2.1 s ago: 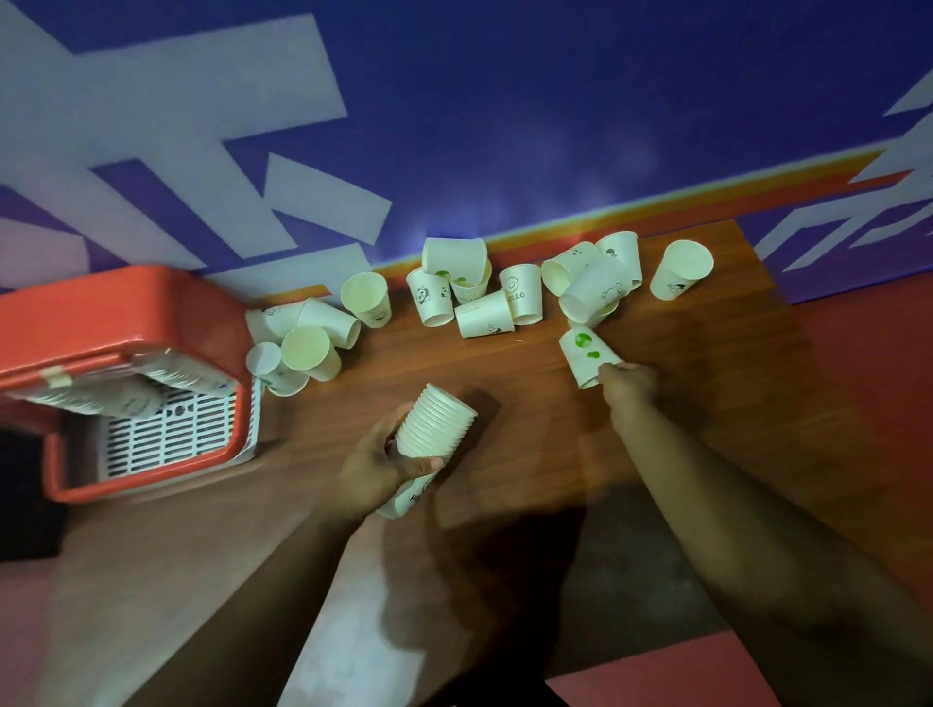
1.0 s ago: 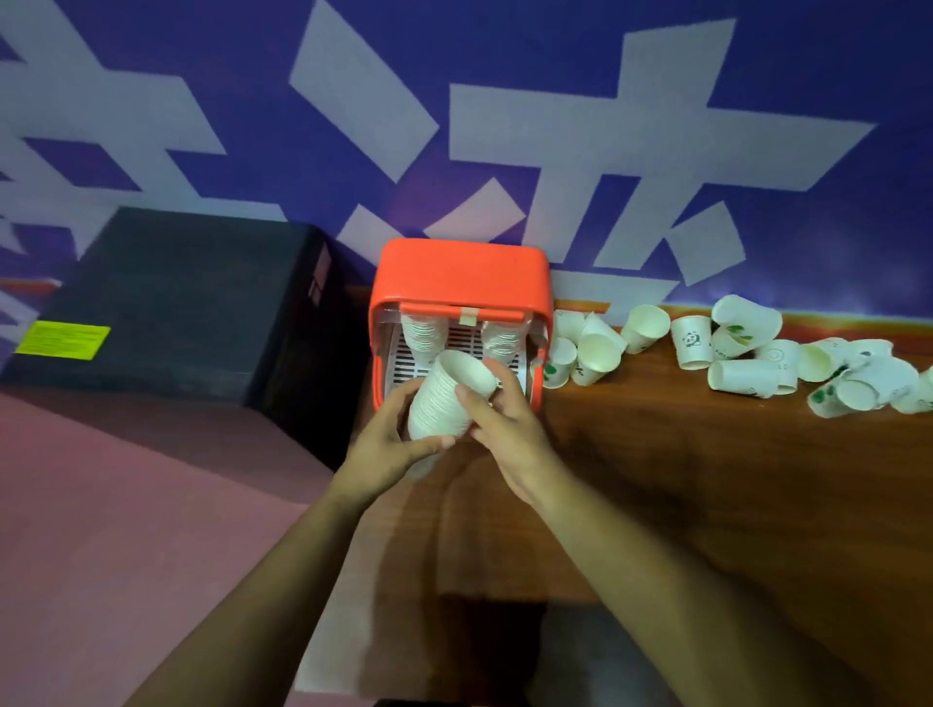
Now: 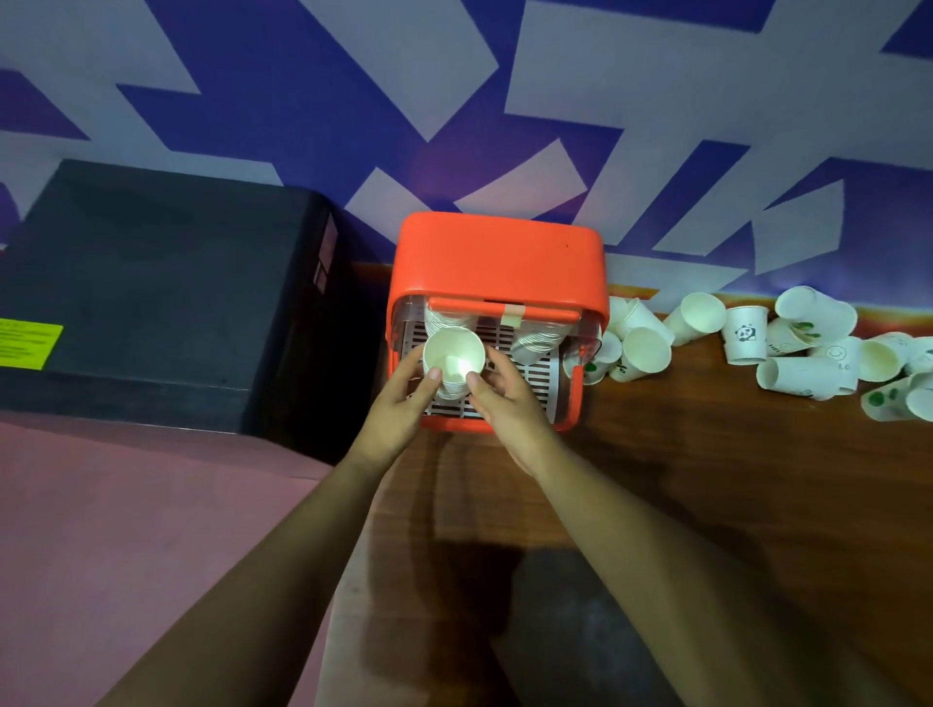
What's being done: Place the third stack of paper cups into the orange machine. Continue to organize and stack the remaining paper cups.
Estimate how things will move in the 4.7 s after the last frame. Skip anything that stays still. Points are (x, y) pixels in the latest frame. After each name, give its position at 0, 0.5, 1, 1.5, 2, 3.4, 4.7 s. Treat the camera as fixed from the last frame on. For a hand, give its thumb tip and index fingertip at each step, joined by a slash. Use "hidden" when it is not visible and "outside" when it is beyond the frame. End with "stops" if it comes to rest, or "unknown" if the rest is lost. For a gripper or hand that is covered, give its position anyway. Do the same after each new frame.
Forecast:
white paper cup: (641, 354) (641, 354) (641, 354) (668, 356) (790, 442) outside outside
white paper cup with green spots: (601, 357) (601, 357) (601, 357) (601, 357) (601, 357) (760, 390) (761, 484)
white paper cup with black print: (646, 322) (646, 322) (646, 322) (646, 322) (646, 322) (646, 322) (694, 357)
white paper cup: (797, 376) (797, 376) (797, 376) (797, 376) (792, 375) (808, 458) hidden
left hand: (444, 369)/(448, 346) (436, 372)/(427, 357) (593, 430)/(584, 423) (674, 379)/(658, 366) (766, 471)/(750, 455) (791, 410)/(779, 374) (696, 391)/(678, 341)
right hand: (459, 376)/(466, 349) (484, 377)/(490, 358) (678, 416)/(679, 389) (820, 405)/(829, 383) (830, 389)/(825, 389) (846, 377)/(811, 370) (839, 325)/(866, 319)

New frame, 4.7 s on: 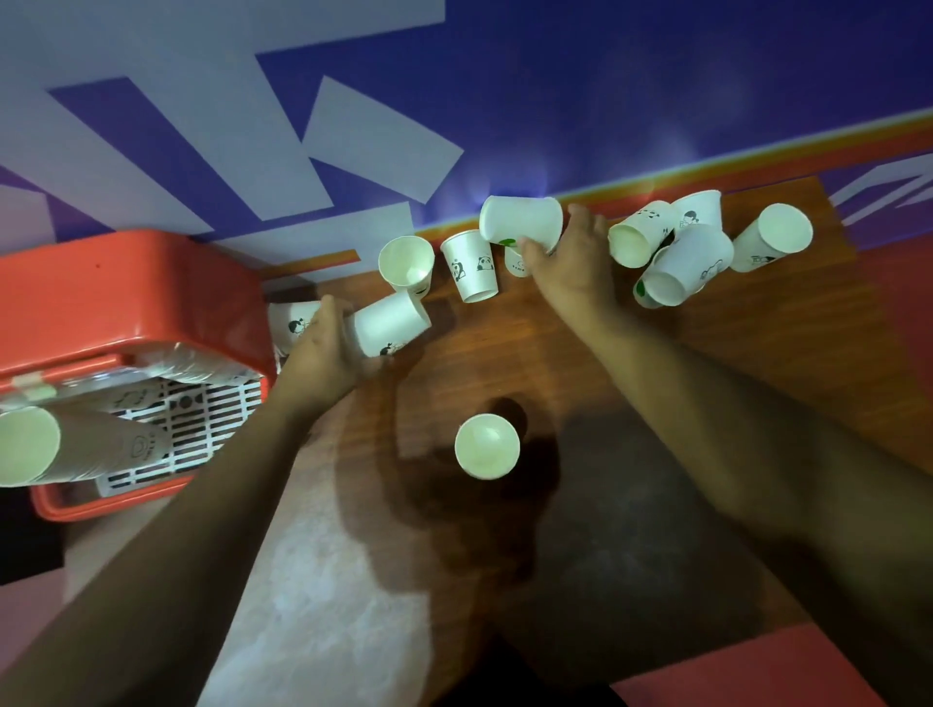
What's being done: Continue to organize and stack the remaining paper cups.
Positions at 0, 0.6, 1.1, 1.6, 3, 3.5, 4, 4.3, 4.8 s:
white paper cup with black print: (388, 324) (469, 442) (492, 456) hidden hidden hidden hidden hidden hidden
white paper cup with cartoon figure: (293, 324) (293, 324) (293, 324) (350, 389) (493, 443) (491, 457) stops
white paper cup with leaf print: (522, 222) (508, 224) (519, 334) (470, 459) hidden hidden hidden hidden hidden
white paper cup with black print: (518, 261) (518, 261) (518, 261) (518, 261) (518, 261) (518, 261) (518, 261) (530, 242) (529, 267)
white paper cup with line drawing: (687, 264) (687, 264) (687, 264) (687, 264) (687, 264) (687, 264) (677, 267) (664, 276) (621, 343)
left hand: (393, 366)/(356, 314) (501, 475)/(476, 394) (518, 482)/(482, 392) (359, 420)/(333, 368) (518, 468)/(488, 394) (524, 419)/(470, 373) (549, 271)/(513, 230) (527, 263)/(520, 246) (533, 276)/(527, 272)
right hand: (525, 235)/(566, 214) (543, 216)/(532, 235) (547, 340)/(559, 351) (454, 501)/(457, 414) (563, 502)/(589, 436) unknown

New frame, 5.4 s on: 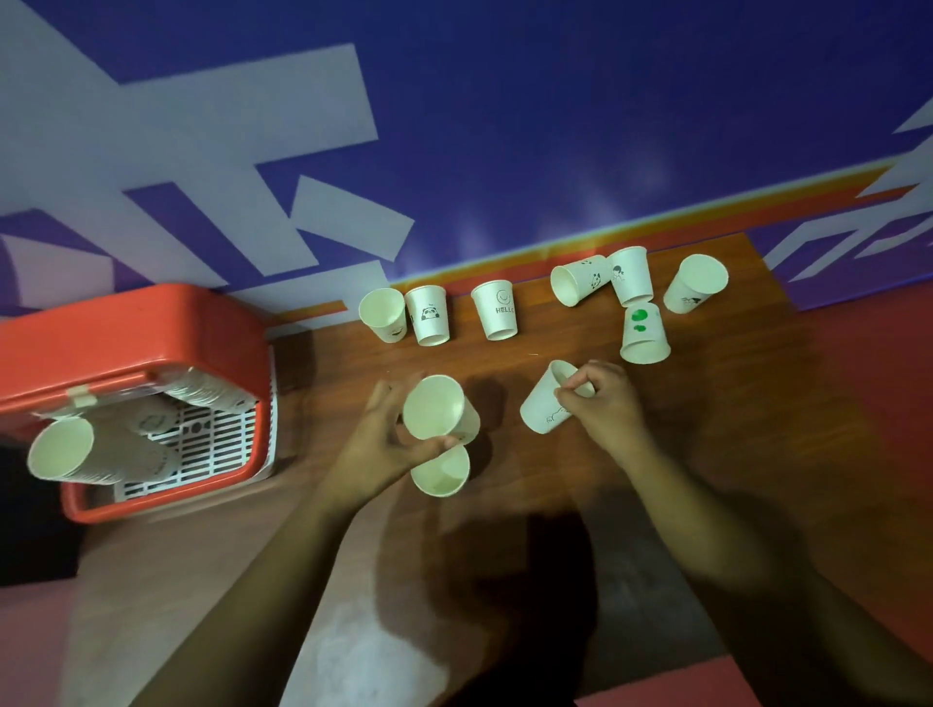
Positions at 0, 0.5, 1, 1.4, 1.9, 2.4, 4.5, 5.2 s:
white paper cup: (440, 468) (443, 466) (463, 462) hidden hidden hidden hidden hidden
white paper cup with panda print: (427, 315) (427, 315) (427, 315) (427, 315) (427, 315) (427, 315) (434, 312) (398, 377)
white paper cup with black print: (440, 411) (438, 459) hidden hidden hidden hidden hidden hidden
white paper cup with line drawing: (553, 396) (522, 402) (486, 442) (468, 460) (472, 466) (472, 466) hidden hidden
white paper cup with green spots: (643, 332) (643, 332) (643, 332) (643, 332) (630, 319) (602, 332) (471, 467) (471, 467)
left hand: (458, 442)/(436, 379) (449, 497)/(429, 426) (473, 503)/(449, 431) (457, 465)/(464, 437) (428, 318)/(379, 285) (409, 328)/(385, 298) (450, 324)/(417, 319) (408, 392)/(364, 349)
right hand: (555, 395)/(564, 395) (526, 393)/(538, 364) (475, 470)/(483, 399) (460, 502)/(469, 428) (607, 331)/(644, 313) (588, 341)/(625, 331) (542, 335)/(557, 322) (483, 312)/(512, 289)

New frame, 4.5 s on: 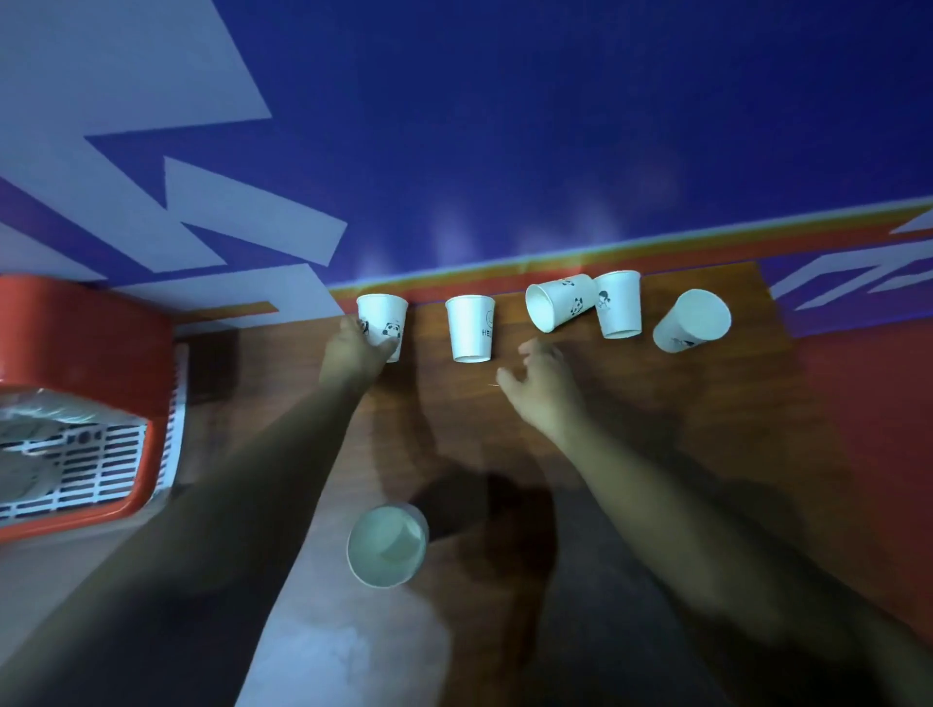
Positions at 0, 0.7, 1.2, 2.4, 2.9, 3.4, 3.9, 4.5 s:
white paper cup with panda print: (382, 325) (305, 425) (264, 492) (385, 548) stops
white HELLO paper cup: (471, 328) (456, 344) (391, 517) hidden hidden hidden hidden hidden
white paper cup with panda print: (560, 302) (560, 302) (560, 302) (560, 302) (560, 302) (563, 298) (562, 301) (406, 467)
white paper cup with black print: (692, 321) (692, 321) (692, 321) (692, 321) (692, 321) (694, 320) (684, 342) (545, 408)
left hand: (399, 342)/(362, 330) (314, 450)/(268, 385) (273, 533)/(240, 463) (379, 596)/(374, 496) (477, 386)/(458, 371) (565, 326)/(535, 282) (570, 326)/(535, 291) (422, 495)/(410, 421)
right hand: (504, 371)/(525, 354) (436, 336)/(477, 307) (363, 578)/(400, 476) (402, 555)/(401, 510) (617, 451)/(618, 436) (686, 353)/(696, 330) (678, 356)/(683, 354) (543, 412)/(561, 399)

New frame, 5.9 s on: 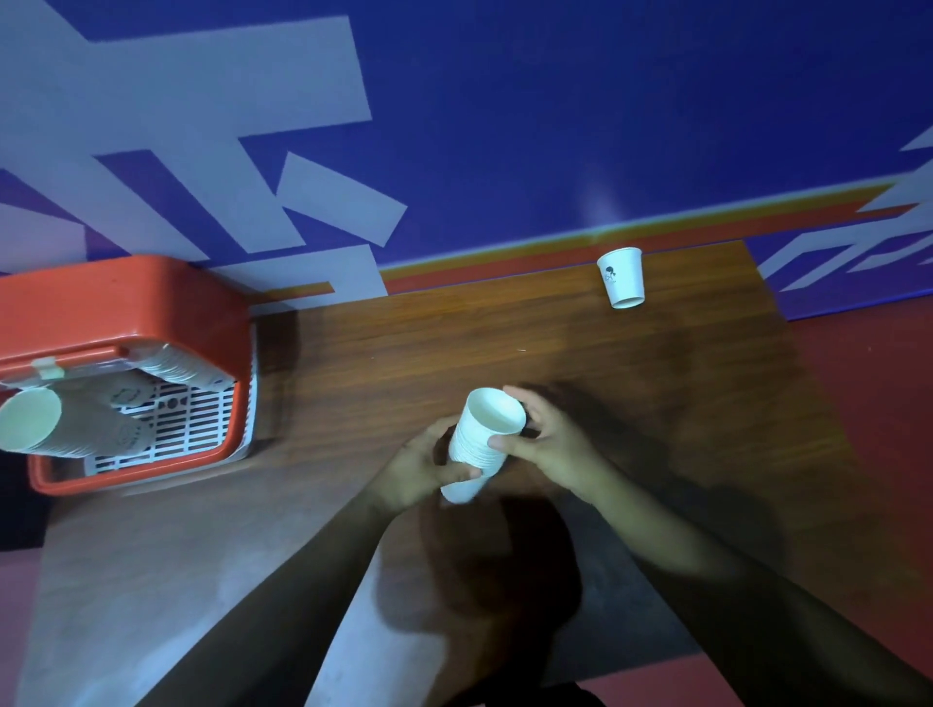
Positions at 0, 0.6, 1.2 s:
white paper cup with cartoon figure: (622, 277) (575, 290) (523, 304)
stack of white paper cups: (480, 443) (473, 429) (466, 416)

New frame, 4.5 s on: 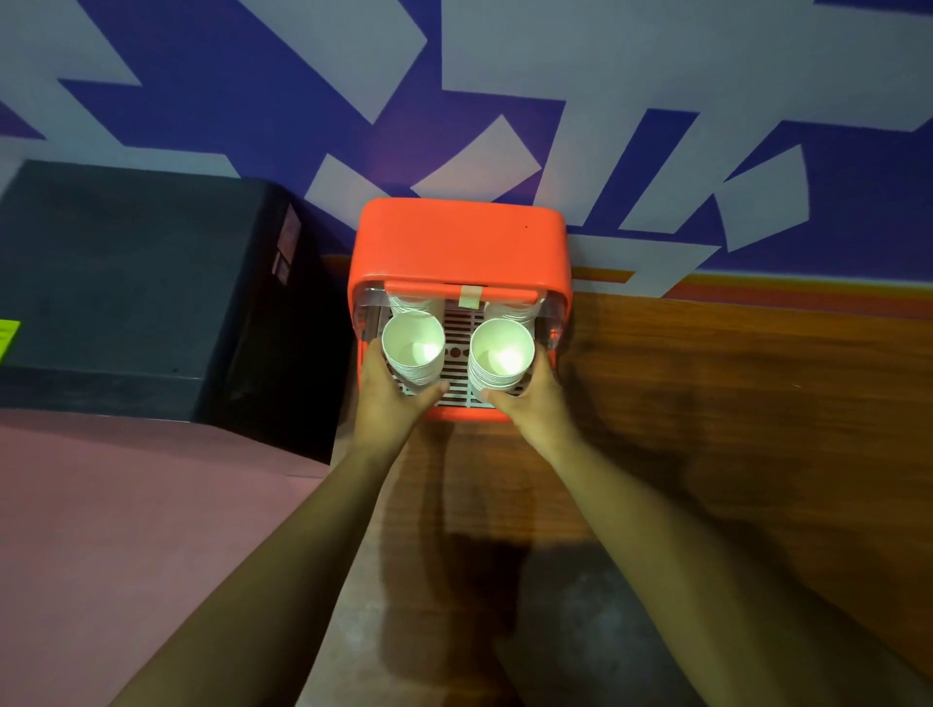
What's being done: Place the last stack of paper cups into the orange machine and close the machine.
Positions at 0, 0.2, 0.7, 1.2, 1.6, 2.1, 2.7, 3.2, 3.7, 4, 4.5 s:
clear machine door with orange handle: (469, 294) (469, 294) (469, 294) (469, 294) (470, 294) (468, 346) (470, 346) (469, 368) stops
left hand: (446, 389)/(399, 338) (440, 378)/(402, 331) (444, 377)/(406, 327) (443, 385)/(406, 336) (407, 372)/(343, 316) (422, 385)/(360, 307) (408, 373)/(396, 318) (406, 389)/(390, 364) (412, 384)/(387, 367) (407, 361)/(384, 366) (407, 358)/(374, 362)
right hand: (480, 396)/(516, 342) (482, 391)/(522, 341) (479, 380)/(519, 332) (507, 391)/(546, 349) (480, 337)/(501, 275) (484, 408)/(494, 340) (512, 370)/(506, 349) (501, 389)/(505, 371) (512, 391)/(502, 372) (515, 365)/(547, 360) (517, 365)/(513, 370)

